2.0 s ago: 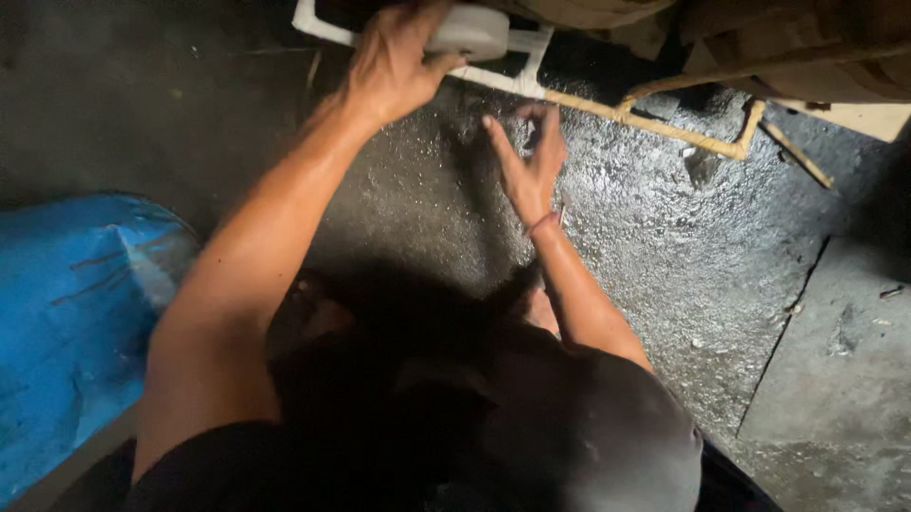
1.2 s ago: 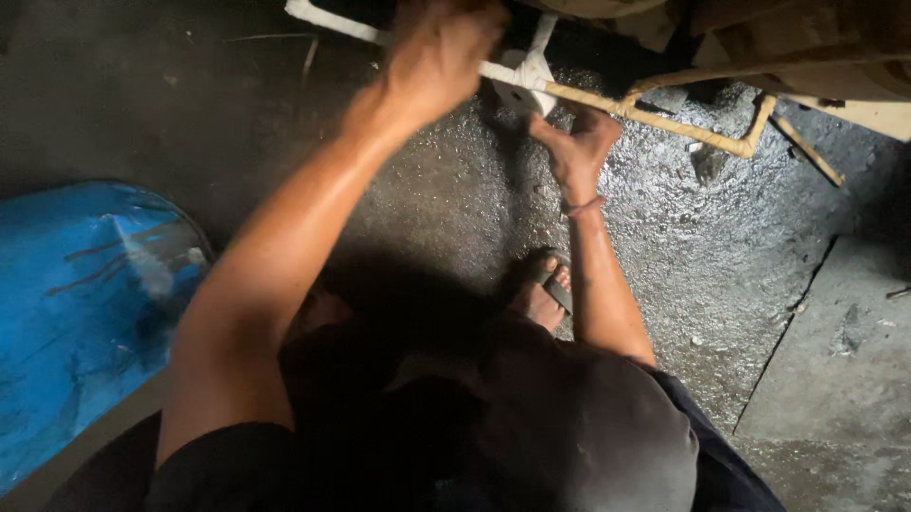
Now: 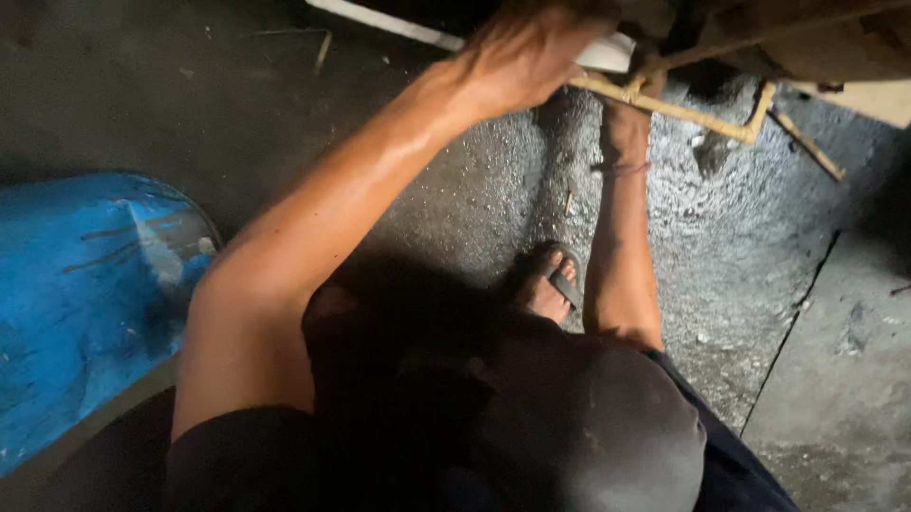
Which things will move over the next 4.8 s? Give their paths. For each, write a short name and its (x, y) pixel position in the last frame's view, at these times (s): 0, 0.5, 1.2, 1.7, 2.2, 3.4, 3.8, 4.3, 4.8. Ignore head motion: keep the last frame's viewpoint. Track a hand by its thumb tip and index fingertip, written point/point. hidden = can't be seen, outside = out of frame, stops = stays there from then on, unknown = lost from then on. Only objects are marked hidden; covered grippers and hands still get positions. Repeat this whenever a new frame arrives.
roll of white cloth tape: (605, 53) (560, 43) (499, 31) (492, 47) (525, 119) (497, 37) (494, 15) (488, 22) (517, 91)
right hand: (590, 78)/(633, 47) (497, 76)/(546, 37) (488, 87)/(502, 60) (482, 85)/(504, 70) (502, 103)/(526, 97) (516, 89)/(517, 63) (489, 69)/(525, 35) (485, 31)/outside (512, 97)/(524, 100)

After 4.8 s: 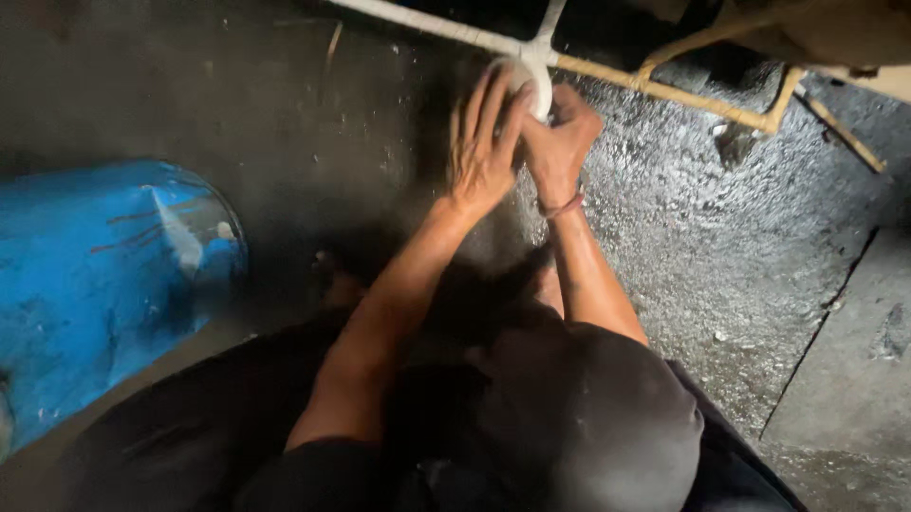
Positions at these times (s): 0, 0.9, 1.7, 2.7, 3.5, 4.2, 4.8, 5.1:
roll of white cloth tape: (521, 91) (614, 75) (578, 125) (593, 159) (588, 155) (622, 128) (594, 147) (601, 130)
left hand: (501, 132)/(525, 86) (606, 79)/(630, 64) (586, 111)/(583, 100) (596, 113)/(606, 123) (592, 113)/(593, 114) (593, 90)/(595, 81) (609, 82)/(596, 94) (592, 147)/(597, 114)
right hand: (517, 98)/(530, 100) (576, 82)/(600, 53) (590, 140)/(589, 138) (618, 132)/(596, 120) (588, 147)/(587, 118) (605, 123)/(635, 122) (603, 134)/(580, 128) (640, 113)/(593, 102)

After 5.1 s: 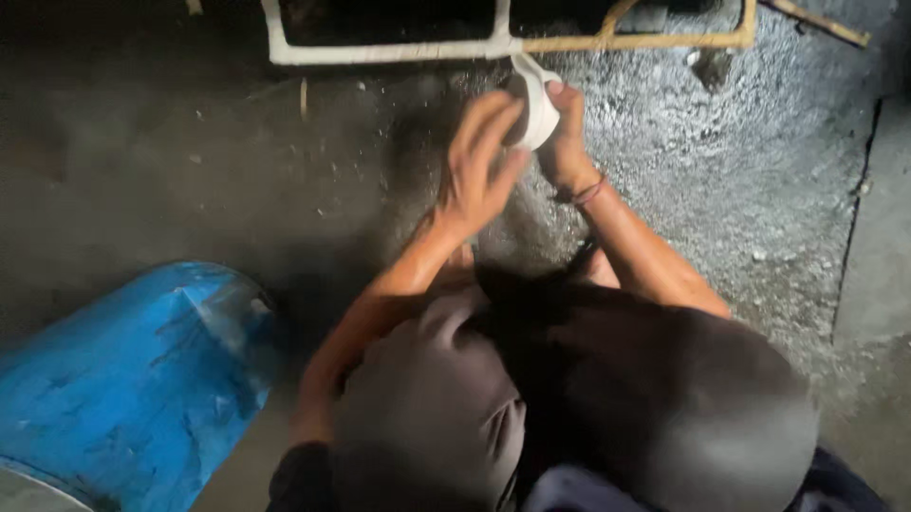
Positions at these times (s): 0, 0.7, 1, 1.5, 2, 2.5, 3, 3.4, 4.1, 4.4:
roll of white cloth tape: (532, 111) (561, 16) (554, 22) (535, 154) (519, 149) (515, 134) (517, 85) (571, 49) (545, 103) (535, 123)
left hand: (521, 138)/(515, 106) (570, 51)/outside (575, 48)/(569, 2) (535, 95)/(541, 122) (508, 92)/(540, 122) (515, 62)/(512, 75) (517, 101)/(510, 56) (551, 67)/(593, 28) (529, 115)/(508, 89) (551, 98)/(541, 91)
right hand: (564, 85)/(518, 84) (554, 69)/outside (538, 37)/(548, 26) (547, 133)/(521, 122) (517, 148)/(508, 95) (519, 135)/(505, 104) (545, 79)/(502, 71) (561, 78)/(591, 22) (543, 105)/(541, 84) (556, 112)/(514, 111)

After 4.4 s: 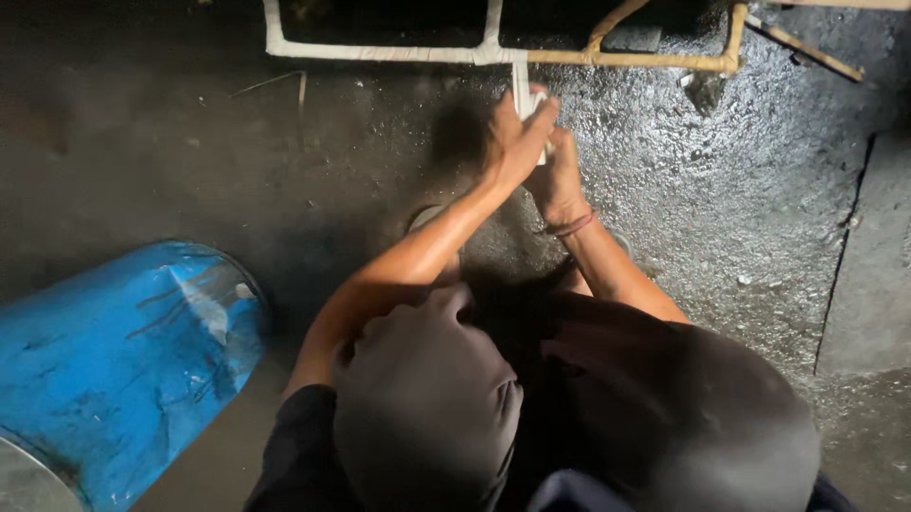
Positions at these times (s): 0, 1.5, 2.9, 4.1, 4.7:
roll of white cloth tape: (538, 128) (595, 40) (528, 141) (549, 100) (598, 37)
left hand: (552, 104)/(545, 98) (587, 59)/(596, 10) (528, 91)/(527, 103) (530, 102)/(543, 74) (569, 77)/(613, 30)
right hand: (557, 117)/(520, 116) (582, 87)/(593, 74) (517, 136)/(526, 94) (586, 84)/(530, 81) (585, 101)/(618, 35)

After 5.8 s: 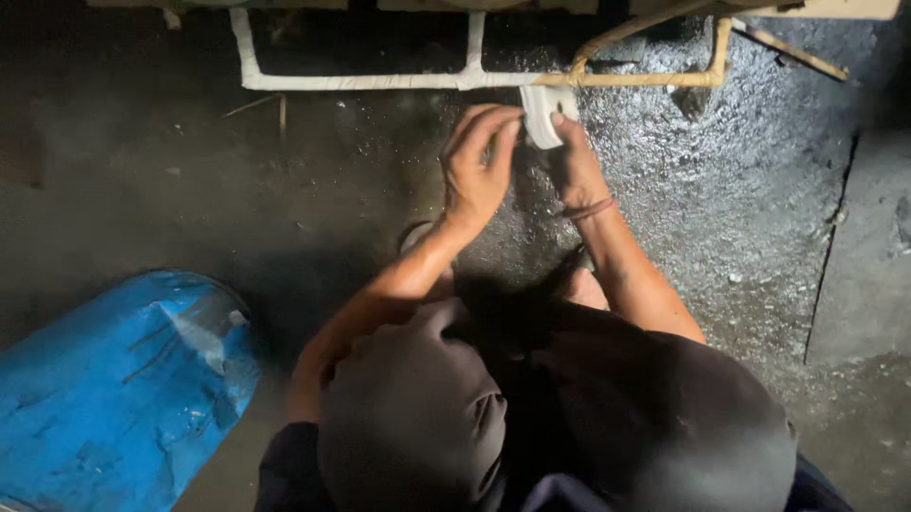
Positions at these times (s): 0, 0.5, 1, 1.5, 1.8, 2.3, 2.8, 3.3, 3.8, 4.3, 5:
roll of white cloth tape: (552, 114) (528, 124) (529, 147) (554, 134) (558, 84) (623, 44) (615, 61) (599, 126) (566, 100) (628, 51) (622, 81)
left hand: (517, 116)/(516, 102) (534, 99)/(519, 75) (543, 107)/(511, 88) (564, 143)/(524, 109) (539, 114)/(542, 69) (598, 72)/(621, 50) (609, 75)/(606, 59) (598, 86)/(601, 84) (591, 122)/(562, 87) (633, 81)/(667, 26) (602, 110)/(601, 99)
right hand: (556, 114)/(543, 109) (549, 132)/(522, 140) (529, 176)/(543, 101) (542, 186)/(553, 112) (536, 112)/(543, 84) (606, 93)/(644, 22) (593, 87)/(605, 37) (615, 111)/(577, 122) (568, 125)/(536, 105) (617, 77)/(634, 23) (614, 102)/(625, 64)

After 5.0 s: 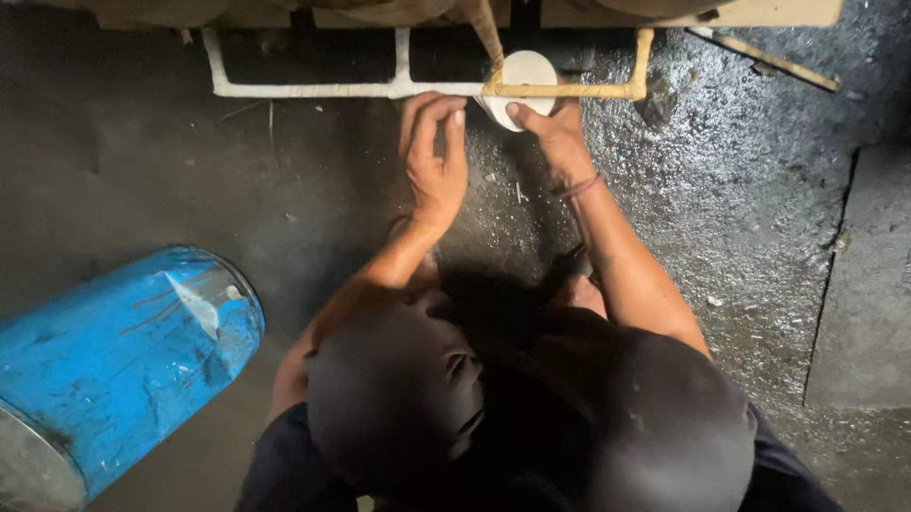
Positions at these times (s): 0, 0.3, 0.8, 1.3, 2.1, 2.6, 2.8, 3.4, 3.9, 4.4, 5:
roll of white cloth tape: (521, 90) (494, 130) (495, 131) (542, 153) (605, 83) (614, 74) (592, 104) (577, 121) (588, 78) (550, 113) (532, 139)
left hand: (459, 112)/(456, 103) (498, 112)/(489, 101) (514, 118)/(487, 97) (535, 192)/(505, 123) (572, 103)/(597, 65) (611, 74)/(637, 25) (573, 131)/(575, 105) (554, 99)/(566, 105) (544, 66)/(575, 67) (511, 114)/(529, 84) (506, 126)/(538, 109)
right hand: (511, 109)/(527, 75) (505, 127)/(484, 144) (490, 187)/(505, 99) (568, 89)/(564, 95) (627, 116)/(641, 101) (588, 100)/(599, 72) (598, 113)/(583, 108) (545, 155)/(607, 118) (592, 77)/(606, 70) (544, 85)/(588, 89) (496, 138)/(583, 114)

